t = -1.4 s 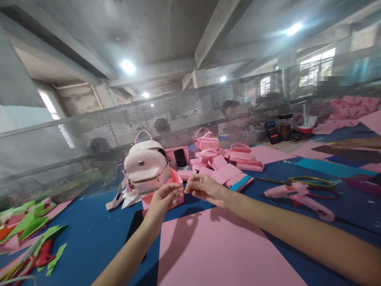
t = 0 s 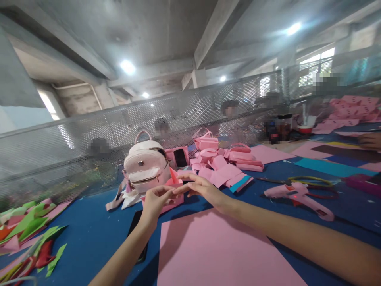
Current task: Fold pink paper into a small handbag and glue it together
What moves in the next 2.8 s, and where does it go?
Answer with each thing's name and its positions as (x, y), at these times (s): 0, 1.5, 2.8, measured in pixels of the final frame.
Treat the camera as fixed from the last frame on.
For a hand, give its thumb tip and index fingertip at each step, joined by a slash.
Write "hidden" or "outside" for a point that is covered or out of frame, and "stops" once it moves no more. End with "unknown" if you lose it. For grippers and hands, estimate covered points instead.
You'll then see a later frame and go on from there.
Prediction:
left hand: (178, 188)/(177, 191) (181, 194)/(187, 192) (134, 267)/(148, 250)
right hand: (185, 182)/(177, 178) (186, 191)/(177, 185) (223, 257)/(222, 276)

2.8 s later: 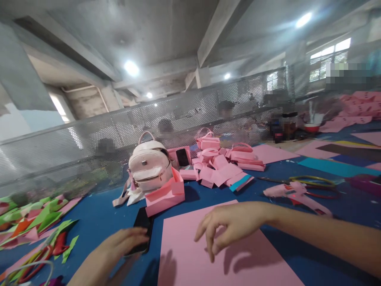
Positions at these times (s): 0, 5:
folded pink paper handbag body: (167, 195) (175, 219)
right hand: (214, 248)/(213, 263) (197, 227)/(200, 229)

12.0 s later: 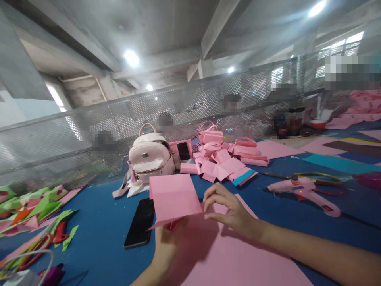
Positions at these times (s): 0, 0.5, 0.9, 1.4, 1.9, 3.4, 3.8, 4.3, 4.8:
left hand: (187, 212)/(182, 210) (189, 212)/(183, 214) (180, 208)/(174, 200) (186, 212)/(183, 211) (181, 211)/(177, 225) (179, 209)/(175, 219) (179, 209)/(177, 218) (179, 209)/(176, 218) (180, 209)/(177, 221)
right hand: (205, 215)/(207, 212) (207, 210)/(208, 216) (206, 200)/(210, 198) (201, 216)/(202, 213) (204, 208)/(203, 213) (203, 228)/(200, 228) (202, 225)/(200, 225) (198, 229)/(199, 229) (204, 238)/(193, 241)

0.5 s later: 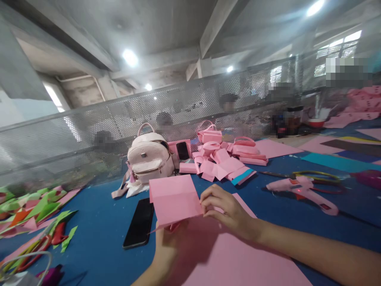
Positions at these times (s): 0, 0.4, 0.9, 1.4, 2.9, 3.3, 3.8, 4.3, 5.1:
folded pink paper handbag body: (174, 202) (166, 197) (171, 200) (172, 200) (168, 197) stops
left hand: (188, 212)/(182, 213) (179, 208)/(173, 200) (185, 212)/(181, 211) (180, 211)/(176, 225) (178, 209)/(174, 219) (178, 209)/(176, 217) (178, 209)/(175, 218) (179, 209)/(176, 220) (179, 209)/(178, 220)
right hand: (205, 210)/(207, 215) (205, 199)/(208, 197) (200, 215)/(201, 212) (202, 208)/(202, 212) (201, 227)/(199, 227) (201, 224)/(198, 224) (197, 229)/(198, 229) (203, 237)/(192, 240) (202, 234)/(199, 236)

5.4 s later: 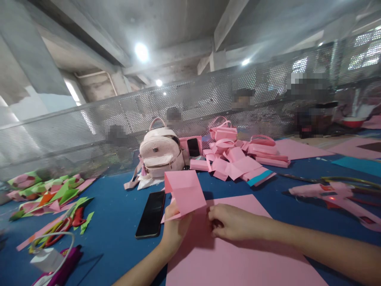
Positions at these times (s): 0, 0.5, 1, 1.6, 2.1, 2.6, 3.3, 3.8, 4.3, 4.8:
folded pink paper handbag body: (185, 193) (183, 193) (184, 193) (184, 193) (190, 184) (200, 199) (197, 202) (208, 189) (212, 186) (213, 176)
left hand: (193, 207)/(191, 217) (194, 206)/(190, 216) (195, 206)/(192, 215) (194, 204)/(193, 214) (196, 200)/(196, 197) (207, 198)/(201, 196) (206, 203)/(204, 211) (199, 191)/(204, 182) (209, 208)/(196, 176) (206, 206)/(191, 174)
right hand: (219, 233)/(216, 237) (216, 225)/(211, 222) (213, 225)/(209, 227) (225, 219)/(223, 224) unknown

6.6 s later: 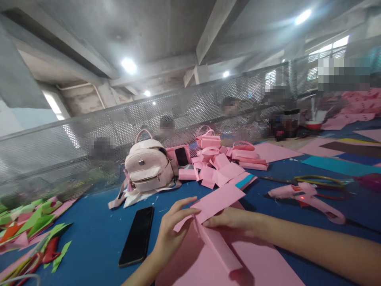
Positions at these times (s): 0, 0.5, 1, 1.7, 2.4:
folded pink paper handbag body: (212, 220) (216, 222) (215, 220) (216, 213) (219, 221)
left hand: (191, 217)/(201, 210) (199, 223)/(202, 205) (196, 223)/(201, 221) (188, 218)/(197, 210) (202, 223)/(197, 197)

